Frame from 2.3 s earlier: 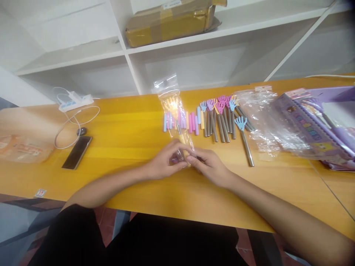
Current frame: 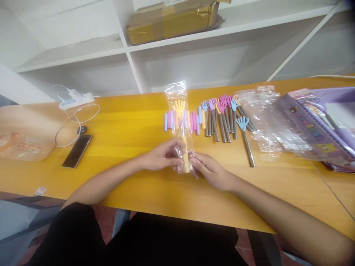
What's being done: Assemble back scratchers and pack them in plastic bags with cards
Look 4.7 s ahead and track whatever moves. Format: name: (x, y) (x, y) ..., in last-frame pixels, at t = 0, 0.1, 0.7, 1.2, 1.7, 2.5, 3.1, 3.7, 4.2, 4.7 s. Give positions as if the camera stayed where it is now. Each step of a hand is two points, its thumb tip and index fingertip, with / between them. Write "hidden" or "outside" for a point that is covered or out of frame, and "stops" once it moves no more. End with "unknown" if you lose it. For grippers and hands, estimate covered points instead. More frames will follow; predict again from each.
yellow back scratcher in clear plastic bag: (183, 133) (183, 133) (191, 145) (180, 161) (178, 168) (176, 175) (173, 177) (180, 189) stops
small pink paper card: hidden hidden hidden hidden hidden (185, 154) (183, 155) (194, 137) (189, 140) (188, 143)
left hand: (184, 164)/(182, 153) (184, 163)/(182, 153) (186, 176)/(191, 161) (167, 130)/(167, 123) (169, 135)/(169, 127) (166, 130)/(164, 132) (163, 127)/(160, 132) (173, 136)/(172, 138) (177, 141)/(177, 141) (177, 140)/(177, 140)
right hand: (191, 159)/(192, 171) (191, 160)/(192, 172) (191, 154)/(191, 159) (180, 170)/(186, 174) (189, 152)/(190, 155) (187, 152)/(188, 151) (187, 150)/(188, 151) (199, 138)/(201, 136) (195, 144)/(199, 141) (194, 146)/(196, 143)

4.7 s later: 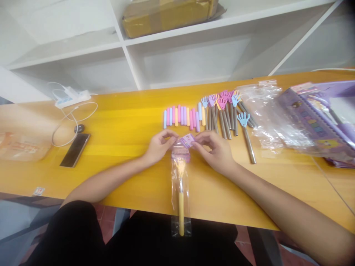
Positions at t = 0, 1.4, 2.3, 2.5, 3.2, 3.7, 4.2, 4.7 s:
small pink paper card: (187, 140) (182, 146) (187, 146) (187, 146) (186, 145) (185, 143) (188, 147) (188, 146)
left hand: (176, 138)/(176, 137) (177, 138)/(173, 137) (184, 149)/(181, 143) (185, 152)/(184, 141) (184, 150)/(182, 145) (182, 149)/(178, 144) (184, 156)/(182, 149) (182, 152)/(181, 146)
right hand: (193, 143)/(196, 140) (190, 154)/(184, 149) (194, 143)/(192, 143) (195, 144)/(191, 143) (193, 150)/(188, 150) (196, 147)/(194, 146) (186, 151)/(187, 146) (188, 152)/(185, 141)

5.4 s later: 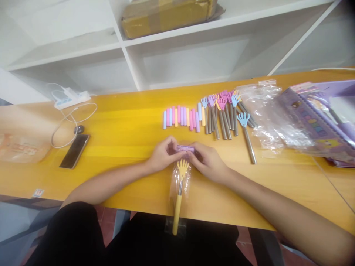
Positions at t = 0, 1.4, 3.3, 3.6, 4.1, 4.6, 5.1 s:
yellow back scratcher in clear plastic bag: (180, 189) (196, 179) hidden hidden hidden hidden hidden
small pink paper card: (186, 148) (194, 138) hidden hidden hidden hidden hidden
telescopic metal back scratcher with blue claw: (248, 139) (248, 139) (248, 139) (248, 139) (250, 138) (250, 138) (255, 130)
left hand: (187, 153)/(174, 150) (193, 174)/(191, 167) (185, 151)/(182, 152) (181, 152)/(179, 153) (162, 124)/(162, 116) (165, 127)/(164, 126) (162, 125)/(161, 125)
right hand: (187, 153)/(187, 156) (199, 136)/(197, 139) unknown

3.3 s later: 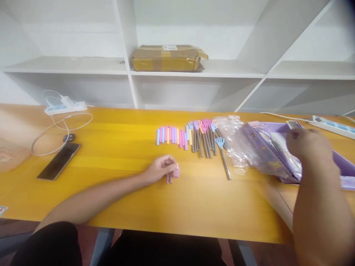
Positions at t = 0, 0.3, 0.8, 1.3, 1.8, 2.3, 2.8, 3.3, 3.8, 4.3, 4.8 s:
telescopic metal back scratcher with blue claw: (224, 159) (224, 159) (226, 158) (226, 158) (229, 151) (228, 148) (214, 149) (209, 152) (208, 151) (203, 152) (201, 149)
light blue handle sleeve: (158, 137) (158, 137) (158, 137) (158, 137) (157, 135) (151, 135) (170, 151) (169, 152) (168, 154) (165, 154) (165, 151)
left hand: (177, 165)/(174, 166) (173, 166)/(171, 168) (156, 140)/(157, 133) (159, 143)/(158, 142) (156, 141)/(155, 141) (147, 140)/(149, 131) (165, 155)/(168, 153) (165, 154)/(167, 153) (165, 155)/(165, 156) (166, 156)/(166, 155) (166, 154)/(166, 151)

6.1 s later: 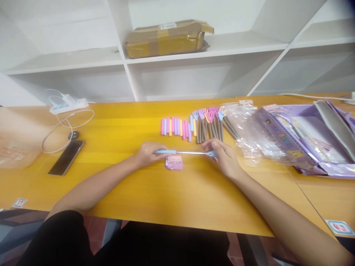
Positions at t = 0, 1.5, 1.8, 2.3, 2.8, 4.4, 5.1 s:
telescopic metal back scratcher with blue claw: (199, 153) (191, 165) (192, 156) (187, 159) (187, 160) (207, 148) (203, 150)
light blue handle sleeve: (166, 152) (172, 164) (167, 152) (169, 158) (164, 156) (109, 146) (110, 149)
left hand: (169, 155)/(167, 151) (178, 169)/(174, 163) (172, 155)/(165, 155) (174, 161)/(173, 159) (164, 155)/(165, 157) (118, 146)/(115, 145) (118, 151)/(118, 146)
right hand: (212, 141)/(203, 147) (194, 154)/(189, 160) (195, 161)/(192, 154) (197, 161)/(188, 155) (200, 162)/(193, 158) unknown

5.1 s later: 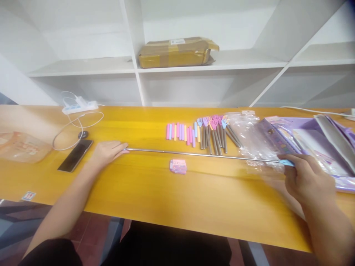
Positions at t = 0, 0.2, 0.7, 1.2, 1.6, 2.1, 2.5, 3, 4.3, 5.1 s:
telescopic metal back scratcher with blue claw: (208, 155) (208, 155) (215, 154) (205, 154) (198, 150) (192, 148) (180, 161) (183, 164) (183, 159) (214, 151)
light blue handle sleeve: (119, 149) (120, 148) (129, 149) (136, 152) (148, 150) (160, 149) (165, 161) (167, 163) (155, 156) (121, 143)
left hand: (126, 151)/(126, 147) (123, 149)/(124, 145) (127, 150)/(130, 146) (135, 154)/(138, 150) (149, 153)/(150, 148) (161, 151)/(161, 147) (164, 162)/(166, 158) (165, 166)/(167, 162) (155, 159)/(148, 157) (122, 147)/(114, 147)
right hand: (284, 163)/(281, 156) (293, 165)/(289, 157) (290, 160)/(287, 155) (275, 161)/(265, 154) (253, 156)/(239, 148) (227, 152)/(214, 145) (196, 165)/(187, 161) (199, 166)/(189, 164) (213, 162)/(203, 159) unknown

